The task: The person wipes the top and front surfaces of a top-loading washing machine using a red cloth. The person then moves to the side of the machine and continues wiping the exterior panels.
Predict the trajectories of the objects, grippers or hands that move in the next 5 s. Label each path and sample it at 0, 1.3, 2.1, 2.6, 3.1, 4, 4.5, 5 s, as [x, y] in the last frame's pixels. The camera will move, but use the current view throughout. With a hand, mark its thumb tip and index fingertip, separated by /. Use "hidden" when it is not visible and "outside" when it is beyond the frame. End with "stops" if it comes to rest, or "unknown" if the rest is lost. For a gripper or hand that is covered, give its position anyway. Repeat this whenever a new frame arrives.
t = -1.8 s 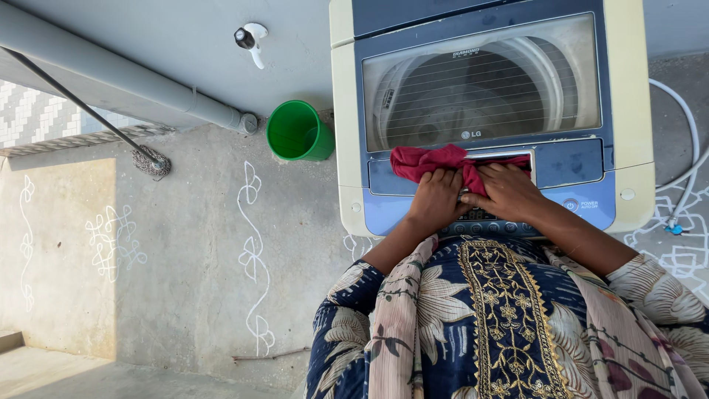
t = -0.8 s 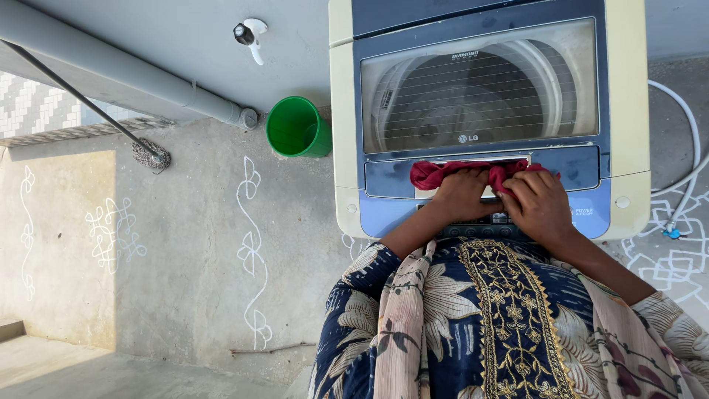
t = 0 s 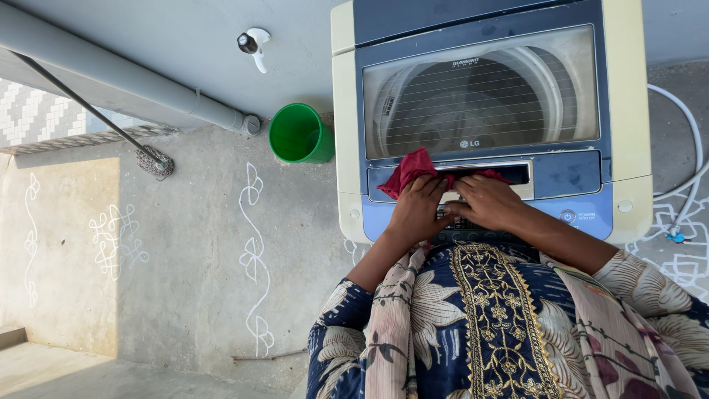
red cloth: [441, 177] [463, 178] [453, 186] [508, 180] [438, 203] [520, 198] [577, 197] [585, 139]
left hand: [454, 219]/[446, 179] [476, 203]/[461, 185] [448, 210]/[445, 191] [517, 238]/[528, 204] [419, 209]/[418, 202] [504, 224]/[511, 187] [560, 215]/[571, 172] [570, 156]/[574, 110]
right hand: [446, 210]/[456, 190] [477, 205]/[481, 185] [470, 218]/[468, 195] [539, 214]/[538, 200] [455, 221]/[439, 195] [529, 236]/[526, 202] [556, 212]/[581, 173] [561, 155]/[582, 111]

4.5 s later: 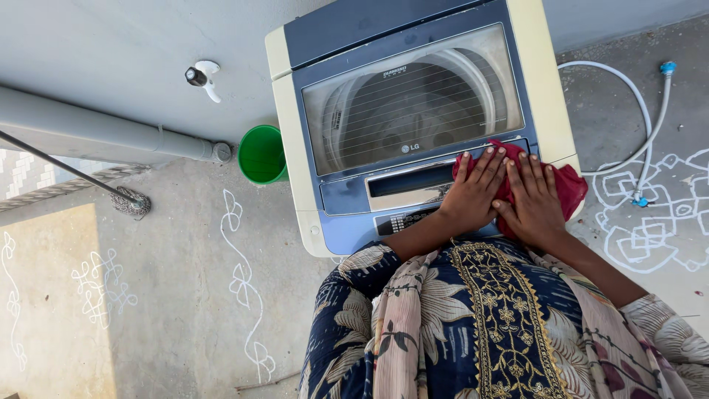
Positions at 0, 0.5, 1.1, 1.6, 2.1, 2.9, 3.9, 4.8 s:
red cloth: [512, 184] [510, 129] [512, 170] [513, 177] [517, 151] [518, 158] [525, 142] [522, 137]
left hand: [501, 203]/[503, 161] [501, 147]/[496, 104] [499, 194]/[495, 150] [500, 205]/[498, 161] [507, 174]/[505, 129] [511, 186]/[507, 143] [515, 174]/[515, 131] [514, 171]/[511, 122]
right hand: [494, 202]/[512, 161] [490, 147]/[503, 104] [488, 193]/[507, 146] [492, 204]/[510, 155] [496, 168]/[517, 125] [501, 180]/[517, 134] [510, 157]/[527, 118] [507, 152]/[521, 113]

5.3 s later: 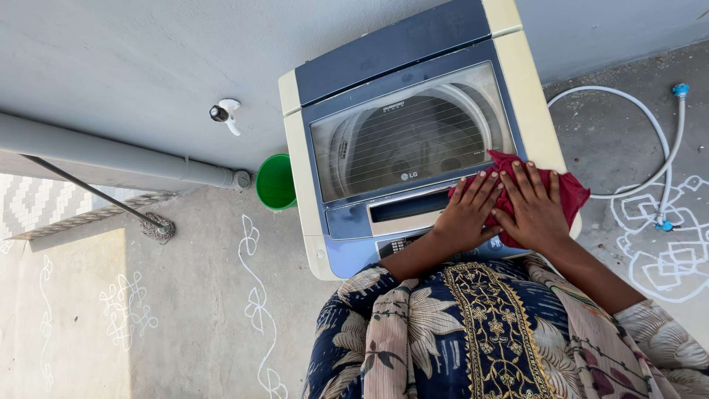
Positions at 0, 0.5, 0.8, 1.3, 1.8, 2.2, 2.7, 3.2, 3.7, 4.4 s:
red cloth: [512, 195] [509, 191] [511, 201] [512, 155] [501, 214] [405, 228] [332, 233] [347, 232] [329, 201] [326, 196]
left hand: [501, 229]/[497, 186] [503, 230]/[495, 183] [503, 245]/[494, 199] [511, 189]/[504, 146] [482, 259]/[484, 212] [396, 265]/[388, 224] [333, 264]/[306, 235] [350, 264]/[333, 227] [329, 223]/[307, 198] [322, 218]/[300, 192]
right hand: [494, 211]/[506, 172] [498, 209]/[510, 173] [495, 218]/[505, 181] [511, 165]/[543, 128] [483, 230]/[501, 193] [392, 253]/[398, 216] [316, 261]/[306, 227] [340, 255]/[335, 220] [318, 216]/[313, 189] [316, 215]/[313, 189]

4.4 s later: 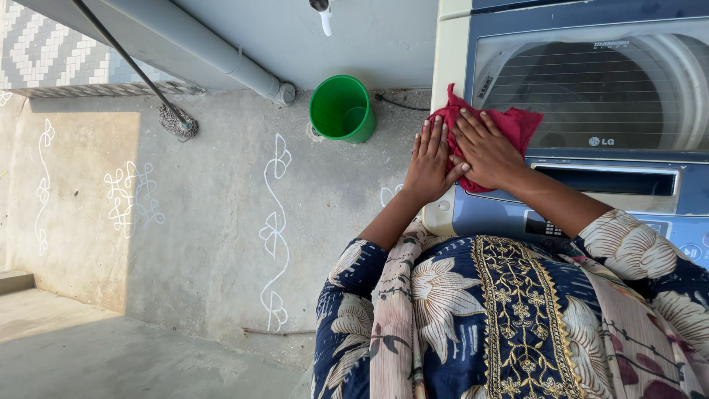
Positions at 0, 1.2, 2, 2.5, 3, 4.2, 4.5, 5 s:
red cloth: [479, 140] [490, 131] [498, 132] [499, 148] [497, 169] outside [574, 229] [517, 212]
left hand: [468, 165]/[445, 125] [491, 167]/[465, 114] [501, 167]/[478, 112] [496, 175]/[480, 127] [507, 183]/[479, 141] [702, 293]/[688, 230] [566, 274]/[546, 221] [514, 244]/[485, 194]
right hand: [453, 159]/[457, 126] [474, 155]/[479, 121] [484, 152]/[494, 119] [483, 165]/[494, 133] [493, 174]/[501, 149] [677, 265]/[700, 225] [557, 264]/[559, 223] [505, 245]/[501, 204]

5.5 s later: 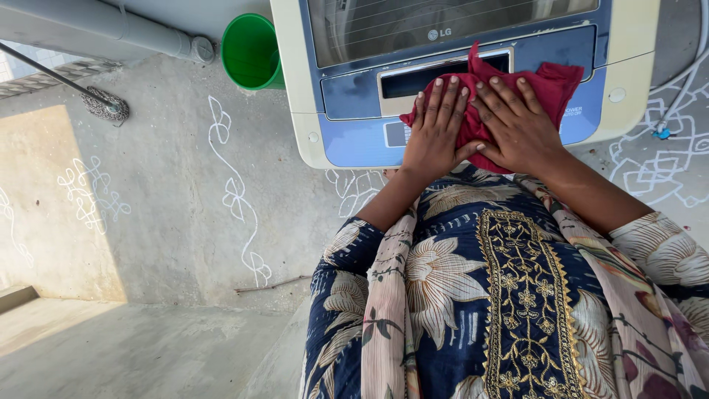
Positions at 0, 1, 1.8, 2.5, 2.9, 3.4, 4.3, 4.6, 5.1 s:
red cloth: [487, 111] [429, 120] [444, 116] [559, 105] [450, 113] [341, 115] [540, 107] [564, 64] [570, 85]
left hand: [486, 144]/[463, 87] [421, 153]/[406, 111] [438, 151]/[413, 105] [539, 140]/[528, 90] [443, 148]/[418, 102] [331, 142]/[300, 111] [524, 141]/[514, 88] [547, 97]/[543, 45] [547, 114]/[545, 59]
right hand: [475, 146]/[479, 96] [415, 154]/[418, 106] [429, 153]/[427, 109] [529, 140]/[553, 81] [435, 148]/[440, 100] [327, 145]/[313, 112] [512, 142]/[527, 93] [537, 100]/[557, 43] [535, 114]/[576, 58]

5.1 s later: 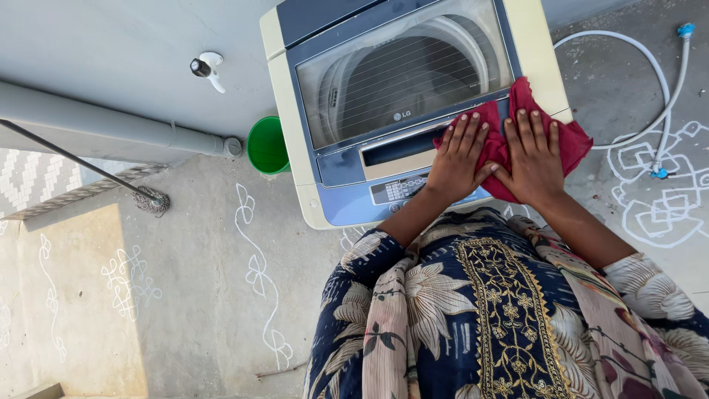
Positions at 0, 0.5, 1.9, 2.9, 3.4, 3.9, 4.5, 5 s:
red cloth: [508, 140] [508, 120] [516, 116] [517, 121] [516, 123] [517, 129] [517, 108] [489, 142]
left hand: [496, 164]/[483, 124] [500, 141]/[493, 104] [507, 136]/[501, 98] [505, 143]/[498, 105] [509, 141]/[502, 102] [506, 151]/[500, 111] [510, 123]/[504, 85] [478, 158]/[469, 121]
right hand: [489, 165]/[509, 120] [497, 144]/[508, 103] [501, 138]/[514, 101] [499, 144]/[512, 106] [503, 143]/[515, 107] [500, 150]/[513, 113] [504, 125]/[516, 88] [472, 156]/[483, 116]

